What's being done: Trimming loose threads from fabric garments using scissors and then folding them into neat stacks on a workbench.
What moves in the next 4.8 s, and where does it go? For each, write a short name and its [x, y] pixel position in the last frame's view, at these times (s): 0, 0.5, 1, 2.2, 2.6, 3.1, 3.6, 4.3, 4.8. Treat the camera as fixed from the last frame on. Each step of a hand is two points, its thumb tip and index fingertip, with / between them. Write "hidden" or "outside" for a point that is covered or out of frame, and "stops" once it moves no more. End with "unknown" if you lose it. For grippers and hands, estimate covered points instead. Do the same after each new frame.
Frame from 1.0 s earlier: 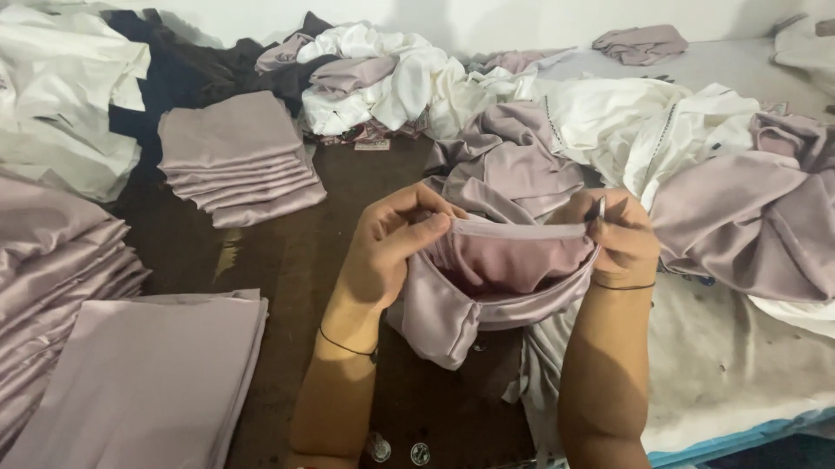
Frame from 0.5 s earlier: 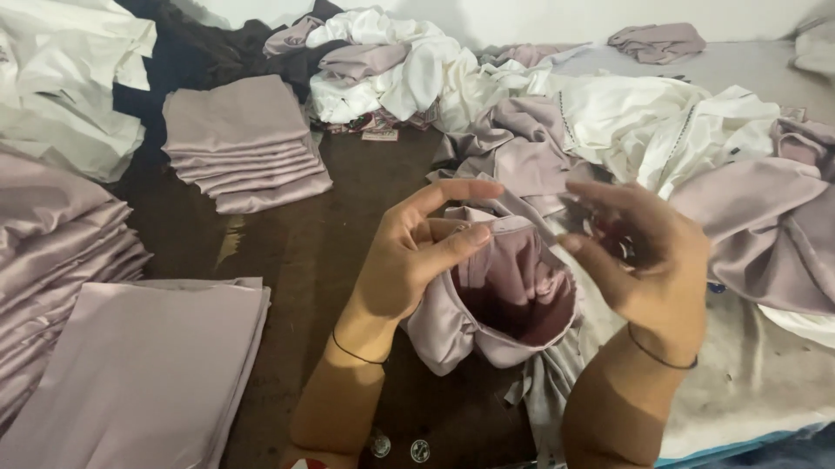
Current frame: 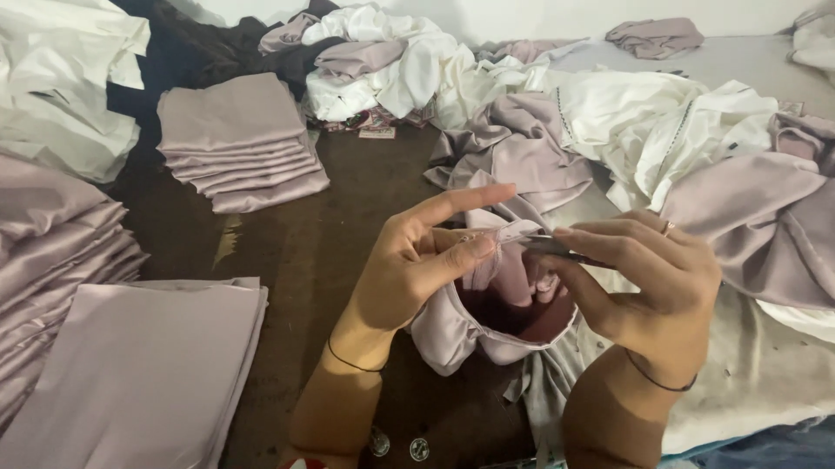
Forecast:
mauve satin garment: [489, 293] [490, 295] [490, 298] [496, 308] [474, 276] [416, 243] [439, 242] [478, 251] [472, 209]
red-handled thread snips: [577, 253] [554, 253] [549, 254] [592, 237] [557, 242] [551, 216] [580, 214] [618, 181] [565, 210]
left hand: [493, 246]/[514, 197] [496, 250]/[522, 202] [495, 252]/[520, 210] [505, 261]/[526, 212] [446, 206]/[462, 163] [331, 159]/[330, 122] [351, 159]/[359, 127] [444, 212]/[442, 205] [389, 144]/[385, 125]
right hand: [540, 257]/[561, 244] [538, 261]/[546, 253] [533, 264]/[545, 254] [542, 238]/[542, 251] [517, 270]/[525, 256] [520, 213]/[549, 226] [573, 198]/[558, 197] [606, 146]/[600, 163] [576, 161]/[548, 148]

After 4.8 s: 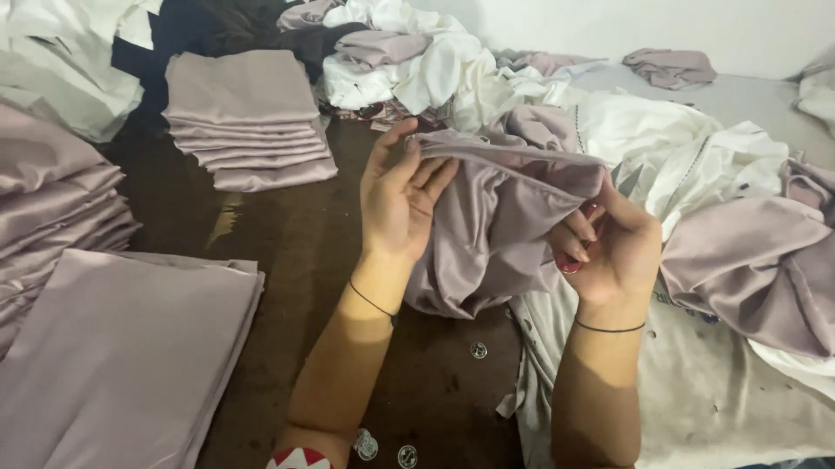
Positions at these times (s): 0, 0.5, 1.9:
mauve satin garment: [493, 219] [513, 224] [467, 237]
red-handled thread snips: [587, 232] [620, 232] [511, 261]
left hand: [417, 142]/[415, 122] [439, 158]/[438, 141] [407, 152]/[402, 141]
right hand: [605, 184]/[579, 167] [627, 193]/[626, 214] [465, 278]/[463, 252]

